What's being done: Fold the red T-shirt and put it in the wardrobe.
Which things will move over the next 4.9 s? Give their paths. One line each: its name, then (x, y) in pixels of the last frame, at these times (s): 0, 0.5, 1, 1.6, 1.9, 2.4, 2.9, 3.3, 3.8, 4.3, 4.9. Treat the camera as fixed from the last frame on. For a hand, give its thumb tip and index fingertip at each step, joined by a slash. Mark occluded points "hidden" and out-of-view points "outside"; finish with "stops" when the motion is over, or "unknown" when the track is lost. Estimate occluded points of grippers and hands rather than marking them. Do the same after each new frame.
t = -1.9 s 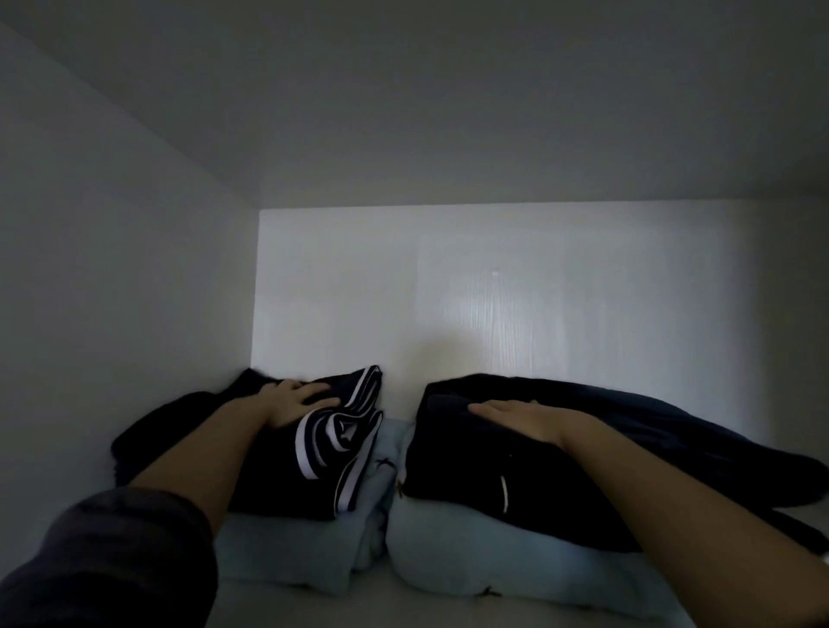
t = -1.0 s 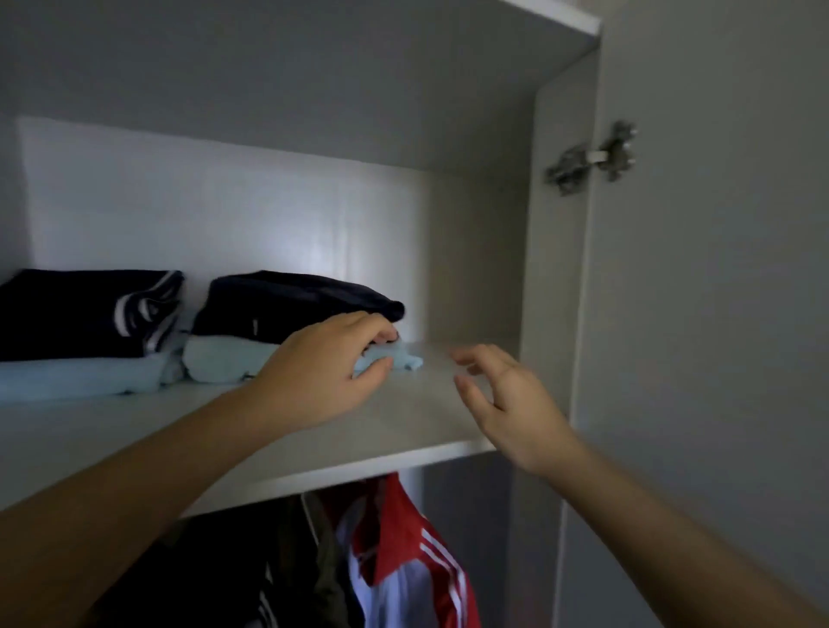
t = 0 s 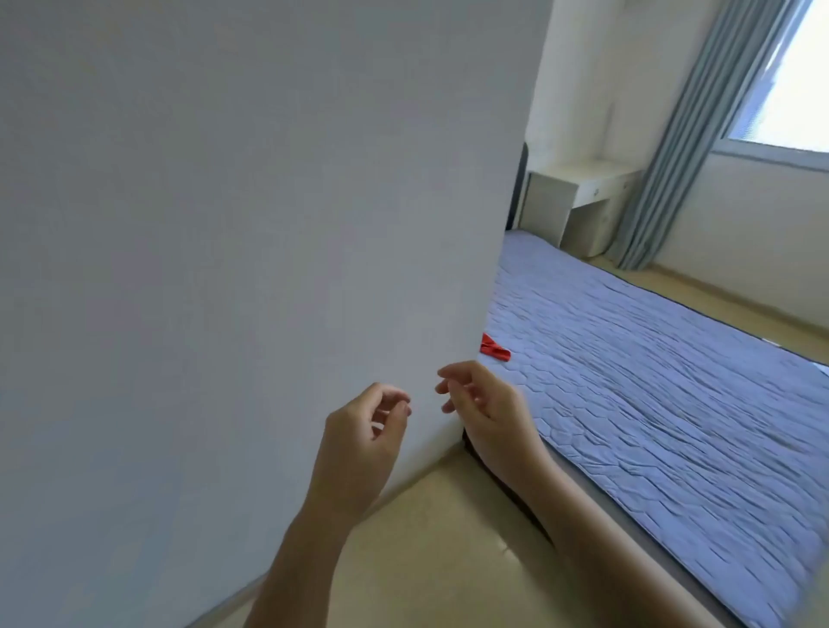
red polo T-shirt: (492, 347) (492, 347) (492, 347) (492, 347) (473, 322) (512, 347) (574, 388) (575, 404) (622, 358) (748, 251) (798, 188)
left hand: (404, 403)/(415, 407) (546, 327)/(555, 330) (555, 313)/(565, 310) (496, 340)/(494, 336) (482, 345)/(480, 335) (547, 378)/(546, 379) (558, 373)/(558, 367) (533, 372)/(536, 367) (629, 344)/(624, 346) (732, 239)/(740, 238) (780, 138)/(779, 143)
right hand: (453, 385)/(438, 380) (601, 333)/(593, 325) (602, 307)/(595, 307) (524, 349)/(521, 350) (504, 354)/(499, 348) (581, 388)/(575, 388) (612, 412)/(615, 413) (559, 392)/(561, 387) (620, 372)/(628, 361) (799, 236)/(791, 228) outside

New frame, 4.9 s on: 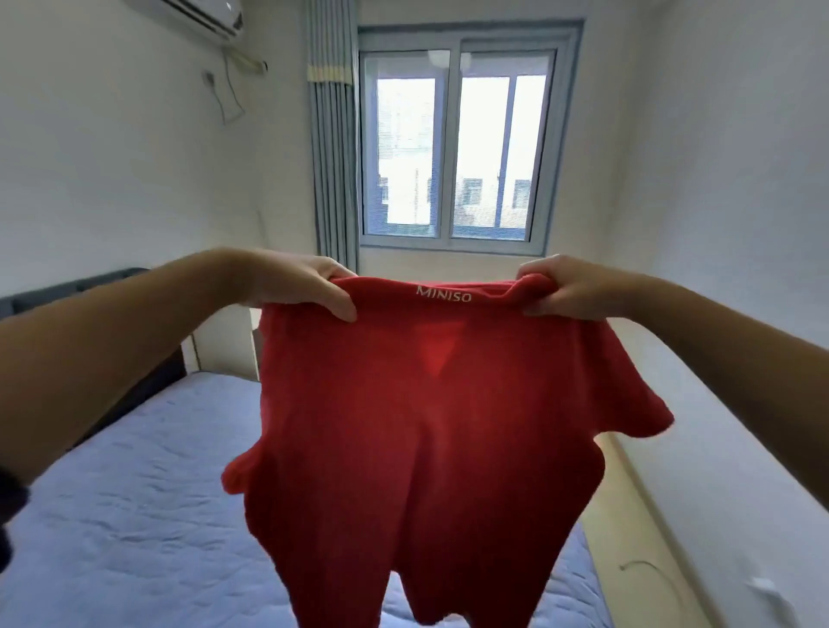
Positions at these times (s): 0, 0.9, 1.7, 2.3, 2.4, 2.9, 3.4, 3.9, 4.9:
red polo T-shirt: (427, 447) (410, 429) (447, 422) (468, 457) (444, 466) (412, 488) (414, 512) (413, 475) (430, 559)
left hand: (360, 334)/(367, 332) (422, 336)/(394, 278) (416, 293)/(413, 302) (299, 329)/(311, 346) (299, 315)/(306, 342) (340, 291)/(333, 313) (330, 328)/(352, 270) (332, 300)/(324, 303) (385, 416)/(383, 414)
right hand: (521, 316)/(519, 309) (425, 239)/(426, 249) (527, 240)/(508, 227) (525, 284)/(510, 291) (524, 299)/(502, 298) (505, 346)/(489, 324) (504, 356)/(493, 349) (530, 314)/(524, 322) (492, 424)/(489, 419)

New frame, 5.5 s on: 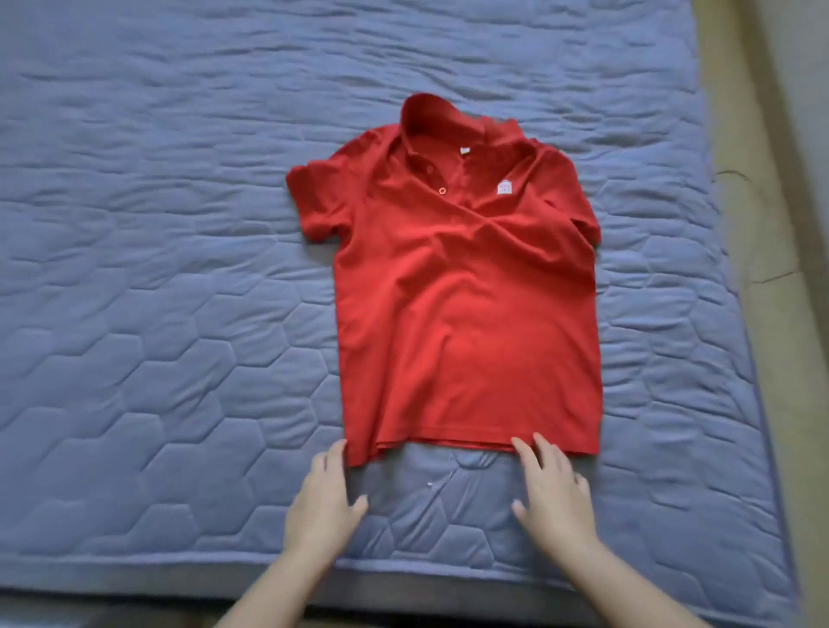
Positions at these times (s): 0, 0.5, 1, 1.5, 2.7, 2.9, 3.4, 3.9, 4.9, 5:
red polo T-shirt: (466, 304) (464, 303) (467, 303) (455, 326) (454, 339) (446, 377) (443, 380) (436, 369) (443, 371) (448, 372)
left hand: (365, 497)/(341, 443) (342, 454)/(343, 440) (351, 428)/(348, 430) (284, 490)/(292, 495) (247, 531)/(249, 532) (219, 588)/(225, 590) (283, 550)/(268, 513) (362, 481)/(344, 438) (306, 264)/(295, 250) (303, 233)/(285, 242)
right hand: (511, 499)/(516, 432) (583, 462)/(588, 435) (580, 437)/(578, 436) (594, 501)/(597, 506) (647, 556)/(644, 557) outside/(656, 625) (599, 595)/(610, 538) (498, 485)/(496, 441) (424, 307)/(430, 272) (392, 291)/(399, 256)

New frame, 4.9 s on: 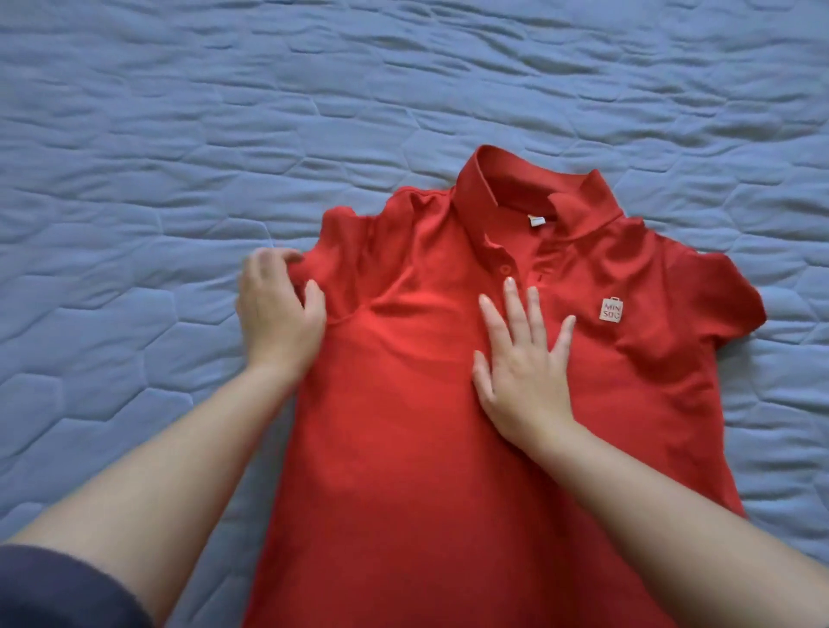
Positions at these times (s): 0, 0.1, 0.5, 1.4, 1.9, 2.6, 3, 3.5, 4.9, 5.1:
red polo T-shirt: (499, 447) (503, 446) (510, 438) (507, 416) (492, 413) (513, 383) (498, 379) (501, 379) (495, 385) (501, 386)
left hand: (309, 281)/(294, 260) (307, 236)/(282, 247) (273, 261)/(269, 265) (259, 265)/(262, 281) (263, 271)/(269, 279) (466, 182)/(508, 137) (504, 189)/(511, 173) (483, 186)/(477, 182) (581, 211)/(576, 207) (586, 212)/(575, 203)
right hand: (477, 353)/(486, 301) (430, 324)/(442, 275) (428, 334)/(441, 291) (413, 245)/(407, 230) (409, 165)/(413, 166) (591, 177)/(566, 160) (572, 213)/(561, 199) (575, 209)/(580, 199) (758, 353)/(732, 337) (802, 314)/(823, 311)

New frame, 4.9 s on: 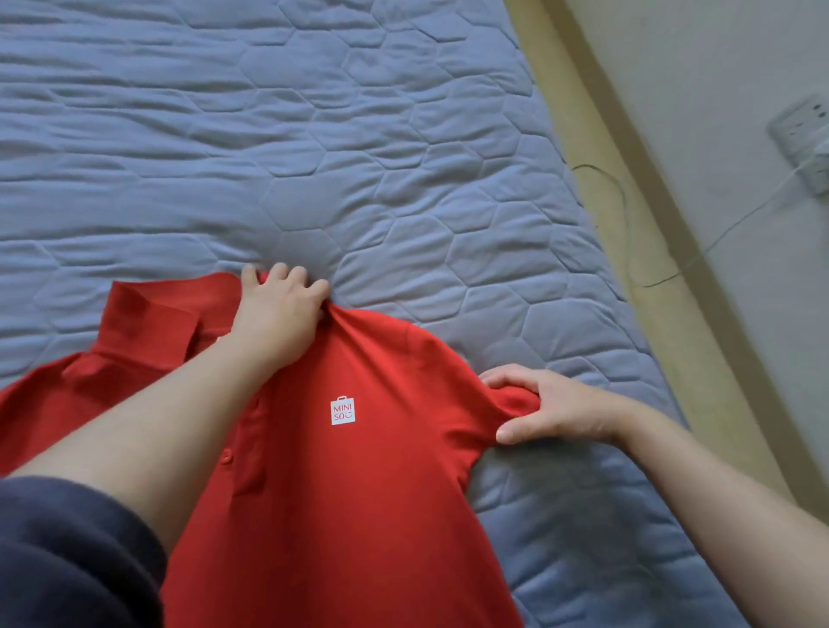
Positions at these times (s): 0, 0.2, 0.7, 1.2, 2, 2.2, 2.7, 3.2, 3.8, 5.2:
red polo T-shirt: (285, 531) (285, 536) (268, 562) (263, 560) (317, 515) (284, 572) (284, 572) (284, 572) outside (273, 618)
left hand: (317, 303)/(314, 296) (320, 304)/(310, 293) (298, 318)/(295, 310) (395, 347)/(373, 323) (434, 308)/(416, 307) (396, 352)/(382, 290) (343, 415)/(328, 355) outside outside (55, 606)/(37, 533)
right hand: (493, 439)/(481, 409) (525, 374)/(536, 373) (541, 396)/(544, 389) (511, 464)/(511, 447) (561, 379)/(558, 388) (542, 385)/(574, 344) (474, 394)/(498, 352) (208, 537)/(221, 467) (201, 527)/(198, 458) (183, 519)/(186, 459)

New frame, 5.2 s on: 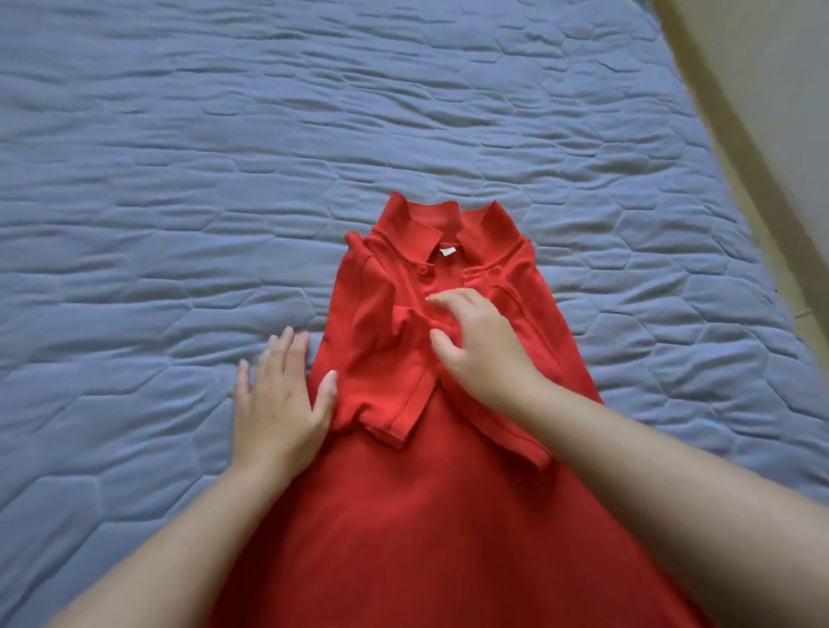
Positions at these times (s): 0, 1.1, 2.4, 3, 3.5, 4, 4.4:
red polo T-shirt: (447, 460) (418, 440) (458, 450) (454, 473) (447, 471) stops
left hand: (333, 375)/(307, 340) (230, 456)/(227, 461) (544, 254)/(534, 257) (493, 366)/(475, 362) (342, 499)/(305, 433) outside outside
right hand: (431, 335)/(425, 305) (323, 268)/(331, 286) (623, 446)/(622, 393) (633, 440)/(618, 412) (524, 480)/(514, 420) outside outside

